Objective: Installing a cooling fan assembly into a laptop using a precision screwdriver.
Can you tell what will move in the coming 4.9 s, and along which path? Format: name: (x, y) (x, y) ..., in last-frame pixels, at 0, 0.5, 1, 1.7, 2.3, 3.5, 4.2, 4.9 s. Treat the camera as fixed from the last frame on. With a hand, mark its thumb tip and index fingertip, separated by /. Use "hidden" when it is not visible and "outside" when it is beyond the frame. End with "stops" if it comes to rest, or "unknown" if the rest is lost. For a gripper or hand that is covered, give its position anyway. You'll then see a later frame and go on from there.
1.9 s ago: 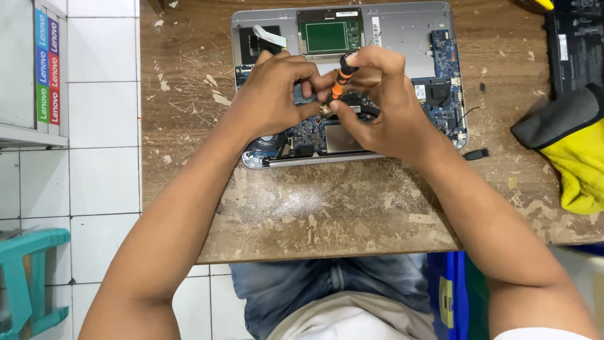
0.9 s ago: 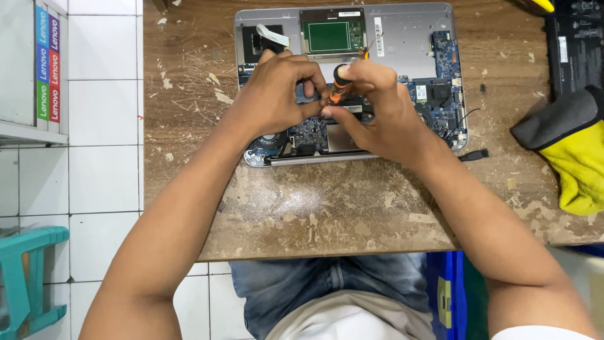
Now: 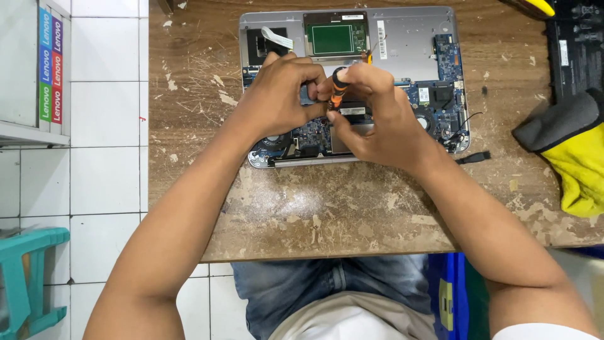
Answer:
orange and black precision screwdriver: (338, 91) (344, 87) (338, 91) (430, 63) (428, 66) (422, 71) (414, 75) (390, 88)
left hand: (327, 111)/(318, 102) (334, 117)/(322, 100) (325, 113)/(323, 100) (337, 124)/(332, 96) (341, 113)/(357, 97) (346, 115)/(356, 100) (345, 116)/(359, 98) (350, 117)/(357, 97)
right hand: (330, 112)/(342, 78) (319, 117)/(351, 76) (318, 116)/(345, 81) (401, 78)/(462, 33) (400, 87)/(456, 43) (394, 92)/(451, 45) (385, 99)/(443, 52) (379, 110)/(402, 78)

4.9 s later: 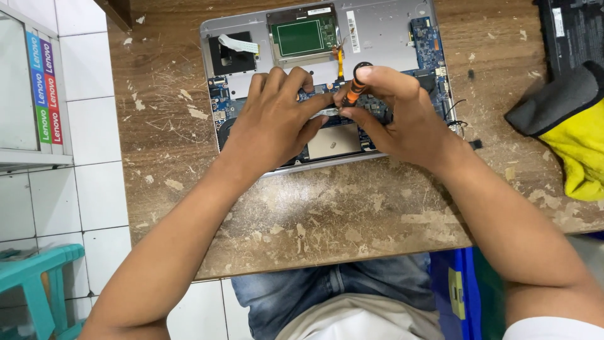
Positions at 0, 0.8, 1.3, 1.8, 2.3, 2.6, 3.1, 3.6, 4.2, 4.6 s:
orange and black precision screwdriver: (356, 89) (360, 82) (360, 78) (348, 82) (354, 83) (354, 82) (356, 79) (350, 79) (358, 82) (360, 76)
right hand: (350, 112)/(363, 79) (339, 108)/(374, 68) (337, 106)/(371, 64) (329, 112)/(355, 62) (342, 108)/(360, 63) (338, 110)/(365, 65) (333, 108)/(367, 60) (327, 113)/(360, 59) (346, 104)/(372, 59) (347, 98)/(374, 54)

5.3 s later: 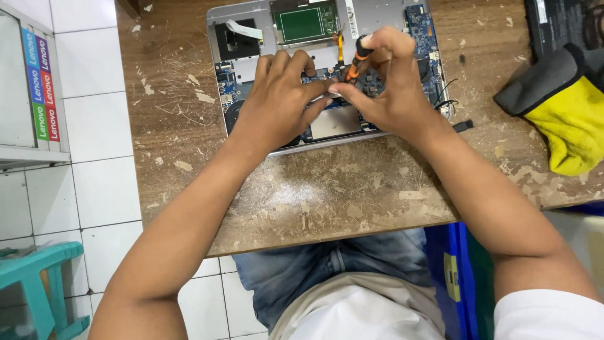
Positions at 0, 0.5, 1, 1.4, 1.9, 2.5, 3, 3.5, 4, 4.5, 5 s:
orange and black precision screwdriver: (356, 64) (360, 61) (383, 38) (341, 40) (322, 46) (323, 47) (318, 46) (315, 40) (317, 49) (310, 48) (308, 46)
left hand: (330, 102)/(325, 87) (320, 95)/(330, 83) (307, 76)/(306, 69) (298, 74)/(294, 76) (304, 89)/(304, 84) (305, 91)/(304, 87) (305, 91)/(306, 83) (304, 91)/(302, 84) (302, 93)/(302, 83) (301, 92)/(299, 83) (303, 93)/(304, 80)
right hand: (334, 88)/(368, 45) (341, 85)/(379, 40) (363, 50)/outside (327, 59)/(362, 9) (312, 67)/(337, 19) (313, 70)/(336, 22) (301, 75)/(334, 25) (295, 67)/(324, 15) (294, 75)/(330, 25) (292, 70)/(318, 23) (295, 65)/(315, 17)

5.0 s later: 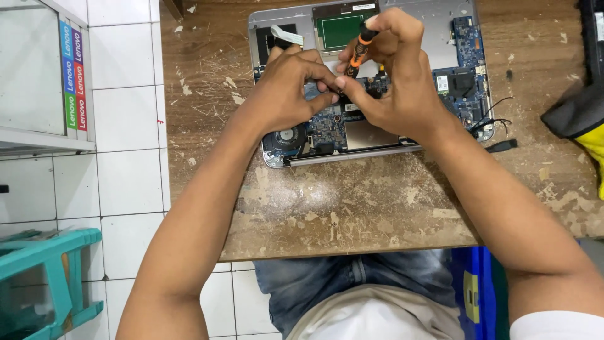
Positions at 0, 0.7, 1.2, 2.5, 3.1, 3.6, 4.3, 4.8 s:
orange and black precision screwdriver: (357, 58) (361, 57) (356, 59) (358, 64) (357, 57) (348, 64) (357, 62) (428, 42)
right hand: (339, 76)/(369, 29) (338, 77)/(379, 31) (330, 85)/(369, 36) (345, 85)/(374, 44) (333, 80)/(370, 33) (325, 85)/(356, 41) (333, 81)/(369, 40) (394, 62)/(457, 16)

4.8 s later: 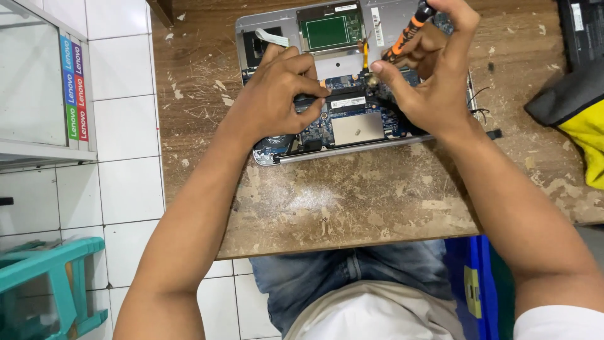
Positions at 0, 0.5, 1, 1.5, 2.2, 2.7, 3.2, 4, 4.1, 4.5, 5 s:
orange and black precision screwdriver: (404, 38) (435, 37) (405, 58) (398, 67) (404, 47) (399, 44) (377, 55) (383, 61) (388, 56) (398, 64) (412, 65)
left hand: (325, 104)/(327, 96) (330, 104)/(330, 96) (343, 121)/(340, 98) (343, 118)/(347, 97) (347, 111)/(359, 91) (347, 108)/(360, 88) (345, 108)/(359, 87) (350, 113)/(360, 91) (350, 112)/(361, 89) (353, 114)/(363, 89) (367, 124)/(370, 113)
right hand: (374, 58)/(428, 10) (405, 52)/(466, 13) (381, 83)/(430, 23) (377, 92)/(415, 37) (384, 72)/(432, 14) (381, 71)/(424, 14) (365, 78)/(390, 33) (367, 83)/(398, 44) (364, 83)/(407, 36) (381, 85)/(419, 47) (390, 80)/(442, 32)

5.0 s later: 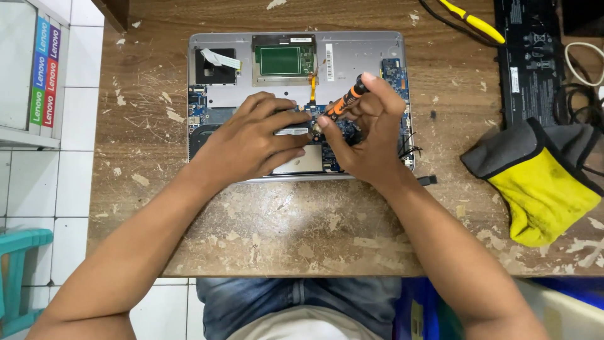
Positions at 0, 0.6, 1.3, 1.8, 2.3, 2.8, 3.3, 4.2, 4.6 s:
orange and black precision screwdriver: (342, 105) (335, 107) (332, 106) (332, 106) (327, 108) (321, 111) (318, 111) (321, 116) (323, 116)
left hand: (303, 154)/(309, 144) (302, 155)/(298, 152) (301, 149)/(297, 149) (303, 149)/(302, 144) (304, 150)/(302, 144) (304, 149)/(301, 145) (304, 146)/(303, 136) (282, 142)/(282, 114) (279, 145)/(281, 116)
right hand: (324, 115)/(364, 79) (324, 124)/(362, 82) (320, 121)/(357, 76) (319, 119)/(352, 80) (315, 125)/(342, 86) (312, 131)/(330, 90) (306, 132)/(327, 95) (312, 132)/(337, 96) (313, 133)/(337, 98)

